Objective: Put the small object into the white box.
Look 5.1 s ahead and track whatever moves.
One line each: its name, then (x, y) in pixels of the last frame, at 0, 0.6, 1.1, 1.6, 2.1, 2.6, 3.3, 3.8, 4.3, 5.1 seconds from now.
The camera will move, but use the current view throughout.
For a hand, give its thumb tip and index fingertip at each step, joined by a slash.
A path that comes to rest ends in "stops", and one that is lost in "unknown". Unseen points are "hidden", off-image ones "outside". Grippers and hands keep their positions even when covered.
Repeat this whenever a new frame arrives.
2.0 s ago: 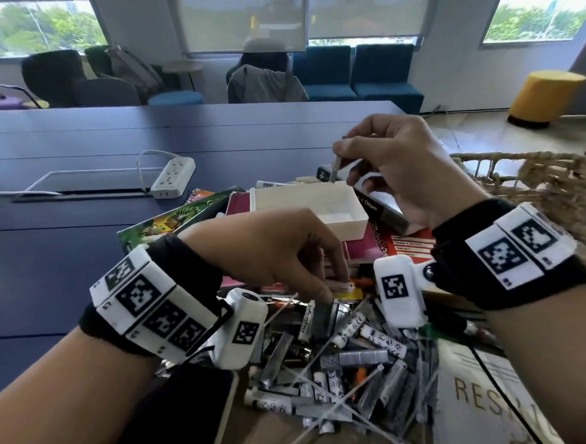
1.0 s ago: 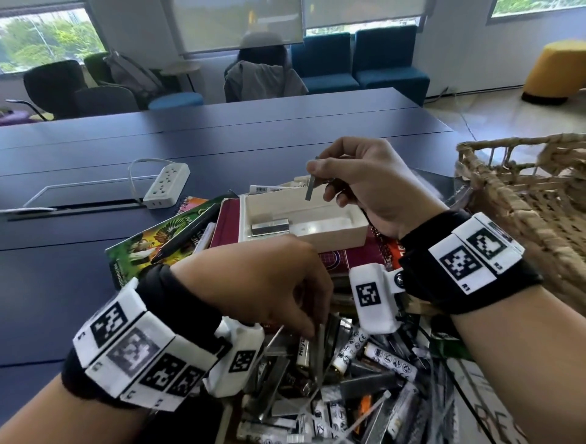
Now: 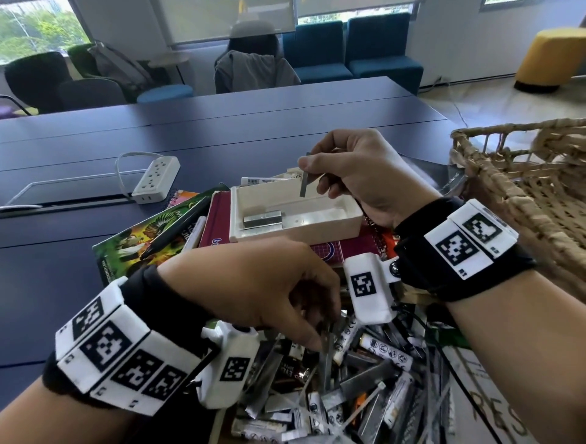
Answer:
gray staple strip: (304, 181) (304, 182) (303, 184) (305, 187) (299, 192) (292, 197) (273, 205) (277, 210) (270, 216) (271, 218)
gray staple strip: hidden (320, 378) (324, 298) (265, 205) (269, 201) (264, 214) (258, 223) stops
left hand: (331, 346)/(344, 323) (331, 350)/(329, 339) (316, 281)/(310, 274) (260, 196)/(264, 190) (270, 199)/(267, 201) (264, 213)/(268, 199) (259, 216)/(258, 208) (254, 216)/(249, 212) (259, 218)/(255, 210) (263, 218)/(258, 217)
right hand: (302, 162)/(312, 166) (300, 164)/(311, 168) (300, 165)/(310, 167) (300, 165)/(305, 153) (298, 173)/(301, 172) (295, 183)/(301, 178) (282, 201)/(282, 191) (294, 206)/(287, 207) (296, 209)/(277, 215) (302, 211)/(280, 215)

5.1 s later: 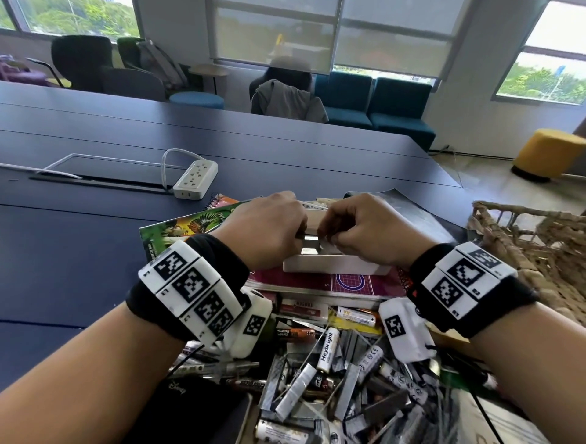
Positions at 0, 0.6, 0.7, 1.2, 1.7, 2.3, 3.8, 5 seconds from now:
gray staple strip: (311, 240) hidden hidden hidden (300, 233) (300, 233) (300, 233) hidden
gray staple strip: hidden hidden hidden hidden hidden (399, 186) (372, 204) (332, 224)
left hand: (305, 238)/(298, 236) (328, 225)/(321, 216) (339, 227)/(330, 229) (364, 323)/(350, 322) (356, 369)/(356, 352) (356, 386)/(361, 377) (397, 388)/(386, 378) (303, 234)/(300, 236)
right hand: (339, 240)/(321, 238) (346, 242)/(346, 248) (348, 279)/(356, 283) (376, 427)/(371, 395) (373, 384)/(378, 370) (389, 182)/(395, 177) (361, 199)/(370, 199) (342, 218)/(342, 212)

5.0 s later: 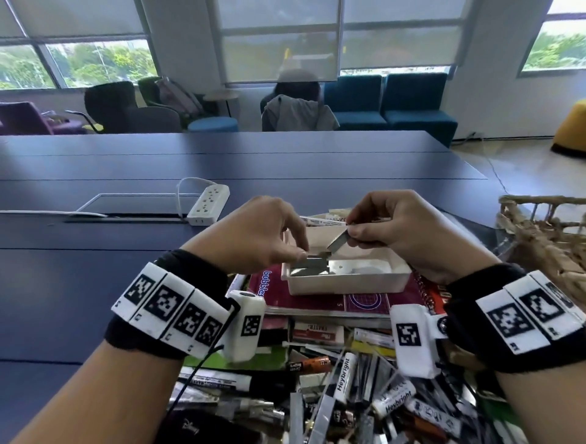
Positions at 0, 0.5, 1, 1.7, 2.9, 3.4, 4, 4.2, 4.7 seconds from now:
gray staple strip: (338, 242) (338, 246) (313, 258) (319, 265) (310, 253) stops
white zip tie: hidden hidden hidden hidden hidden outside outside outside (351, 434)
left hand: (310, 254)/(306, 257) (306, 245)/(314, 232) (308, 248)/(308, 248) (305, 252)/(310, 255) (346, 234)/(340, 240) (400, 272)/(379, 281) outside outside (397, 413)/(376, 414)
right hand: (351, 233)/(350, 227) (349, 236)/(345, 230) (321, 250)/(326, 249) (327, 272)/(323, 260) (351, 244)/(344, 237) (413, 394)/(406, 391) outside outside outside

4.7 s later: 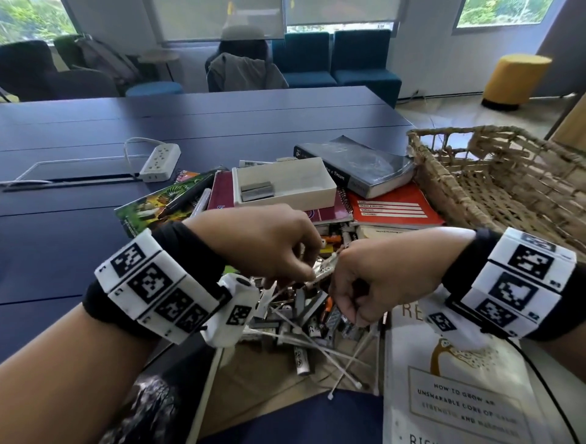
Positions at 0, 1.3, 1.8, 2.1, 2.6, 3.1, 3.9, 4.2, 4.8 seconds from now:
white zip tie: (286, 288) (246, 130) (258, 136) (250, 136) (248, 144) (236, 133) (256, 140) (265, 143) (288, 149)
white zip tie: hidden (290, 130) (287, 143) (287, 148) (285, 149) (284, 152) (286, 172) hidden hidden
left hand: (317, 273)/(302, 274) (245, 116)/(247, 121) (259, 121)/(265, 124) (249, 118)/(257, 118) (251, 136)/(257, 129) (236, 117)/(243, 112) (260, 140)/(268, 126) (270, 147)/(275, 138) (260, 149)/(263, 132)
right hand: (355, 317)/(354, 323) (326, 92)/(327, 84) (324, 117)/(326, 112) (325, 124)/(326, 121) (318, 128)/(324, 127) (324, 124)/(328, 126) (309, 129)/(308, 124) (289, 118)/(285, 117) (318, 121)/(317, 133)

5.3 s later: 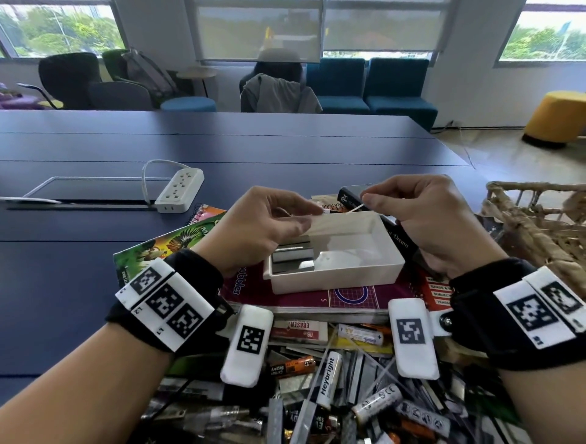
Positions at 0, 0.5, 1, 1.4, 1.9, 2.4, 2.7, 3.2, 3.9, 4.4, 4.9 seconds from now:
white zip tie: (337, 216) (336, 216) (335, 217) (334, 222) (339, 237) hidden hidden hidden hidden hidden hidden
white battery with black symbols: (376, 404) (376, 404) (376, 404) (376, 404) (376, 404) (376, 404) (377, 404) (412, 309) (384, 178) (367, 237) (356, 191)
white Heybright battery: (329, 379) (329, 379) (329, 379) (329, 379) (329, 379) (329, 379) (329, 379) (343, 319) (362, 239) (342, 207) (340, 200)
left hand: (313, 223)/(324, 212) (311, 224)/(324, 213) (311, 224)/(324, 215) (311, 224)/(323, 215) (330, 184)/(337, 178) (358, 323)/(361, 325) (354, 339)/(350, 339) (354, 390)/(348, 367) (352, 228)/(336, 228) (332, 207)/(314, 208) (336, 208)/(317, 209)
right hand: (361, 196)/(363, 198) (361, 209)/(360, 204) (364, 210)/(364, 204) (361, 208)/(367, 204) (350, 184)/(345, 181) (378, 400)/(367, 381) (389, 410)/(376, 395) (421, 322)/(432, 318) (381, 194)/(389, 197) (372, 249)/(377, 243) (357, 204)/(358, 204)

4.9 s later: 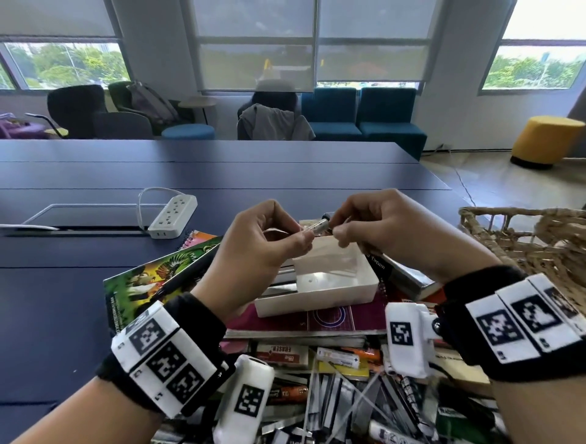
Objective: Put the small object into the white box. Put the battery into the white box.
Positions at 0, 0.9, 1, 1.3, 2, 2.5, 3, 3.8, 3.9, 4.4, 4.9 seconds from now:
white battery with black symbols: (330, 220) (344, 251) (342, 263) (336, 290) (341, 295) hidden hidden hidden hidden hidden hidden
white Heybright battery: (316, 228) (301, 238) (299, 239) (300, 239) hidden hidden hidden hidden hidden hidden hidden
white battery with small print: (338, 358) (338, 358) (338, 358) (338, 358) (338, 358) (338, 358) (338, 358) hidden hidden hidden (353, 294)
left hand: (312, 236)/(295, 236) (261, 259)/(294, 237) (260, 258)/(296, 238) (260, 257)/(298, 237) (276, 255)/(310, 245) (312, 280)/(325, 290) (306, 313)/(313, 332) (286, 341)/(293, 365) (287, 352)/(290, 366) (300, 381)/(308, 365) (327, 318)/(319, 324)
right hand: (332, 231)/(333, 232) (336, 229)/(344, 238) (332, 242)/(337, 249) (321, 279)/(317, 287) (343, 228)/(330, 223) (339, 284)/(346, 297) (321, 295)/(331, 311) (324, 366)/(319, 364) (324, 364)/(322, 364) (326, 368)/(315, 351) (325, 280)/(336, 281)

